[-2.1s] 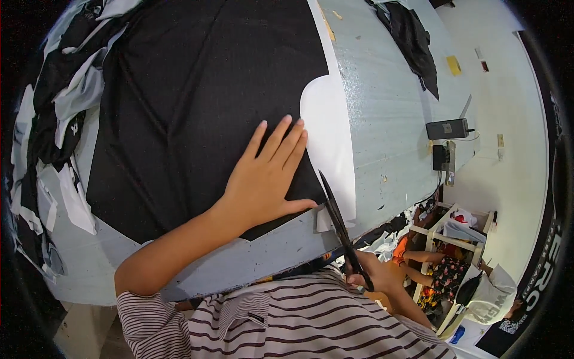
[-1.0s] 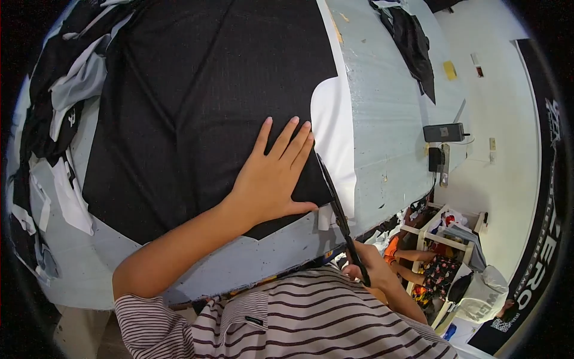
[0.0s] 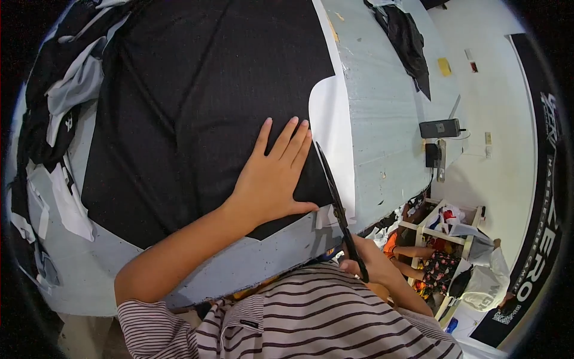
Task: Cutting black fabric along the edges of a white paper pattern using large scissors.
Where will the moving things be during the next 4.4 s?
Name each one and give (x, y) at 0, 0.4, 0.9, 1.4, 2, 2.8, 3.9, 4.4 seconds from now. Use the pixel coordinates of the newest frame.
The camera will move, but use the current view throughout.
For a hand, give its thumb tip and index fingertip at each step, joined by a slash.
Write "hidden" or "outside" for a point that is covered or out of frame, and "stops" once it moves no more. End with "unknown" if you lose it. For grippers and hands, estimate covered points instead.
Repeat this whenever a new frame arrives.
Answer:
large black scissors: (340, 212) (339, 213) (342, 215) (339, 207) (339, 209) (339, 196) (335, 196) (334, 190)
right hand: (333, 267)/(343, 251) (329, 262)/(339, 249) (334, 261)/(345, 251) (327, 253)/(344, 248) (331, 254)/(341, 249) (327, 237)/(339, 238) (322, 235)/(336, 240) (321, 228)/(333, 234)

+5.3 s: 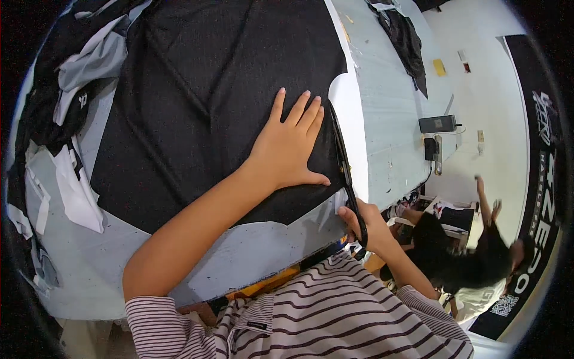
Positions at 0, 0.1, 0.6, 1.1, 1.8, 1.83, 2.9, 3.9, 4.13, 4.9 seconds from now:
large black scissors: (347, 176) (346, 175) (337, 174) (354, 184) (361, 189) (361, 188) (355, 177) stops
black fabric panel with white border: (230, 107) (230, 107) (243, 101) (232, 122) (225, 124) (225, 124) (224, 124) (221, 124) stops
right hand: (335, 209)/(346, 220) (334, 210)/(345, 220) (327, 208)/(342, 216) (363, 220)/(367, 213) (371, 233)/(371, 223) (371, 233)/(372, 222) (375, 230)/(376, 210) (372, 227)/(376, 214) (370, 227)/(372, 209) (369, 220)/(376, 210)

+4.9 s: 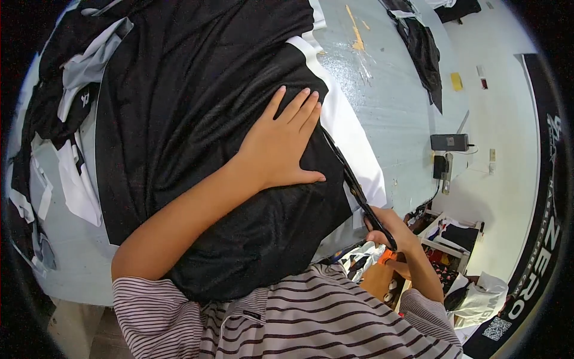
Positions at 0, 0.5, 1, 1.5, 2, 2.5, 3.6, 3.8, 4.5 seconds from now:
large black scissors: (356, 189) (355, 190) (354, 186) (352, 189) (345, 180) (347, 188) (339, 182) (336, 177) (329, 165)
black fabric panel with white border: (222, 130) (222, 130) (222, 130) (221, 127) (218, 123) (219, 125) (218, 123) (217, 121) (212, 120)
right hand: (364, 238)/(373, 228) (362, 244)/(370, 228) (355, 235)/(366, 222) (350, 234)/(360, 231) (339, 225)/(355, 222) (340, 227)/(347, 224) (329, 220)/(346, 226) (325, 216)/(337, 216) (314, 206)/(338, 212)

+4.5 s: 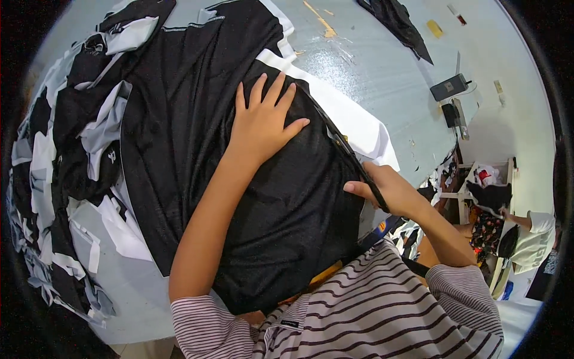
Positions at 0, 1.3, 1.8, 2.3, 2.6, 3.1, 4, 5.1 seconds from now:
large black scissors: (344, 146) (337, 141) (339, 139) (338, 137) (334, 132) (333, 132) (331, 129) (375, 160)
left hand: (304, 122)/(291, 86) (311, 141)/(290, 89) (312, 142)/(287, 91) (312, 139)/(287, 91) (310, 136)/(287, 91) (310, 135)/(283, 91) unknown
right hand: (343, 187)/(368, 187) (334, 178)/(359, 183) (338, 175)/(358, 183) (338, 172)/(352, 178) (331, 162)/(346, 174) (330, 163)/(339, 170) (326, 156)/(342, 174) (387, 192)/(386, 201)

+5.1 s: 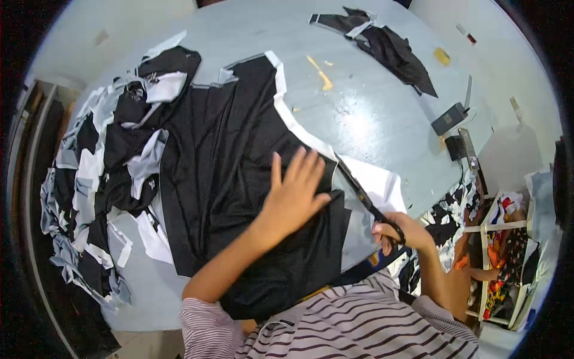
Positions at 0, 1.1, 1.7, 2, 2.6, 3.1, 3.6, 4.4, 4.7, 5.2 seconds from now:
large black scissors: (364, 198) (417, 242) (391, 259) (382, 254) (383, 252) (381, 247) (383, 250) (385, 247) (387, 249) (390, 250)
black fabric panel with white border: (244, 182) (269, 186) (269, 192) stops
left hand: (323, 202)/(318, 167) (331, 164)/(327, 144) (351, 207)/(354, 184) (353, 229)/(346, 184) (358, 235)/(347, 188) unknown
right hand: (373, 227)/(376, 236) (422, 283)/(420, 272) (398, 289)/(398, 277) (387, 294)/(393, 279) (385, 289)/(393, 274) (385, 286)/(390, 274) (386, 285)/(395, 276) (385, 294)/(383, 263) (385, 290)/(389, 270) (388, 286)/(397, 278)

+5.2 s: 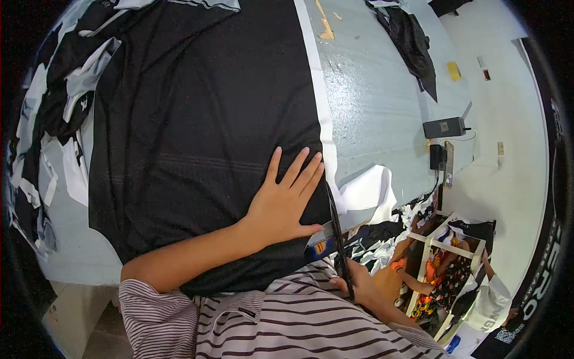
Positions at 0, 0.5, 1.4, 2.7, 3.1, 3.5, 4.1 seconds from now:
large black scissors: (340, 241) (339, 230) (339, 227) (328, 212) (328, 217) (327, 215) (329, 204)
right hand: (329, 280)/(341, 272) (322, 277)/(332, 254) (325, 270)/(334, 253) (311, 259)/(327, 246) (312, 256)/(326, 248) (312, 257)/(326, 250) (310, 247)/(326, 251)

